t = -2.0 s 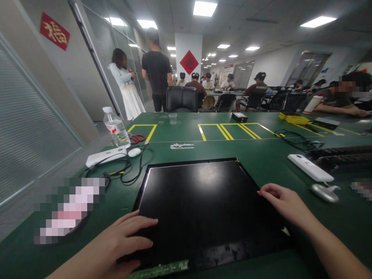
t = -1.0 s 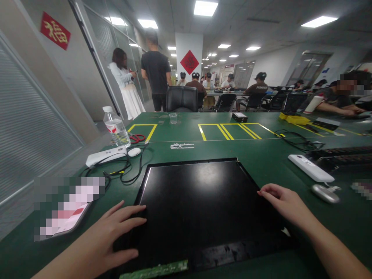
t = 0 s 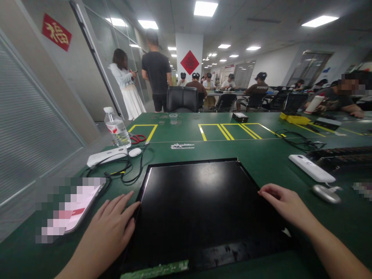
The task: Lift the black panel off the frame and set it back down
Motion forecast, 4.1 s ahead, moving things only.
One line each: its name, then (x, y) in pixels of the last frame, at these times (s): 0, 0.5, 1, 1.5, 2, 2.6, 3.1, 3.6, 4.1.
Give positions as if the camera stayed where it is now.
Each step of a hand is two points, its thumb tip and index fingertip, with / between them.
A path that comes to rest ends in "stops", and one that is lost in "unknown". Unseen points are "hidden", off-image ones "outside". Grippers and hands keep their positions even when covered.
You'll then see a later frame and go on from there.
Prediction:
left hand: (133, 217)/(139, 204) (131, 219)/(142, 206) (131, 220)/(144, 205) (135, 213)/(136, 199) (135, 214)/(133, 218) unknown

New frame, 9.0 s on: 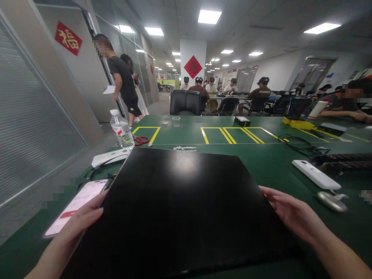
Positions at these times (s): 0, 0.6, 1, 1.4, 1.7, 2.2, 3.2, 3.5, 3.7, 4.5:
black flat panel: (183, 203) (181, 202) (184, 202) (190, 203) (194, 202) (199, 203) (201, 204) stops
right hand: (271, 197)/(257, 187) (267, 193)/(262, 188) (266, 194)/(265, 191) (267, 191)/(270, 192) (269, 189)/(271, 192) (270, 189)/(271, 193) (263, 198)/(264, 201) stops

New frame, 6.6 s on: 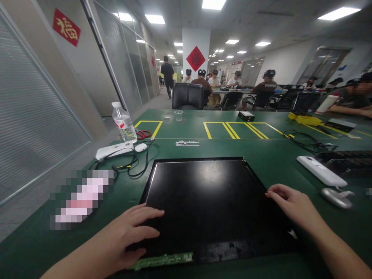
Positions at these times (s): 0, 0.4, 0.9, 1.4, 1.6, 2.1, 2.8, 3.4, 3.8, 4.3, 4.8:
left hand: (135, 246)/(160, 240) (134, 247)/(160, 241) (137, 245)/(161, 243) (141, 243)/(160, 235) (146, 220)/(155, 208) (136, 215)/(154, 204) (135, 215)/(153, 208) (141, 210)/(150, 205) (144, 206)/(138, 206) (141, 208)/(138, 214) (140, 206)/(136, 214)

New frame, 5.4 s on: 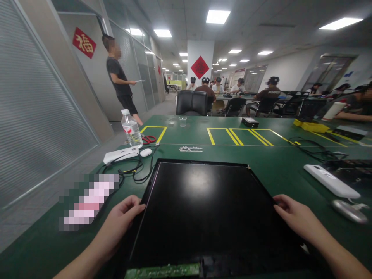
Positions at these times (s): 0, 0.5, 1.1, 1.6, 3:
left hand: (146, 203)/(135, 212) (151, 202)/(140, 211) (156, 209)/(145, 198) (155, 210)/(146, 196) (147, 215)/(151, 188)
right hand: (274, 204)/(272, 202) (274, 204)/(272, 202) (274, 204)/(271, 202) (274, 204)/(271, 202) (272, 201)/(270, 194)

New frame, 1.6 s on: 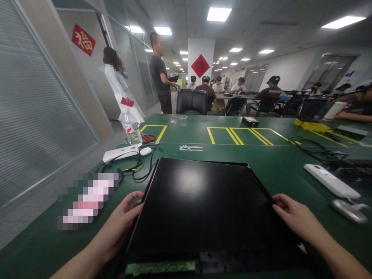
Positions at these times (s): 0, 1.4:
left hand: (154, 209)/(144, 195) (145, 214)/(150, 187)
right hand: (274, 204)/(271, 202) (272, 201)/(270, 193)

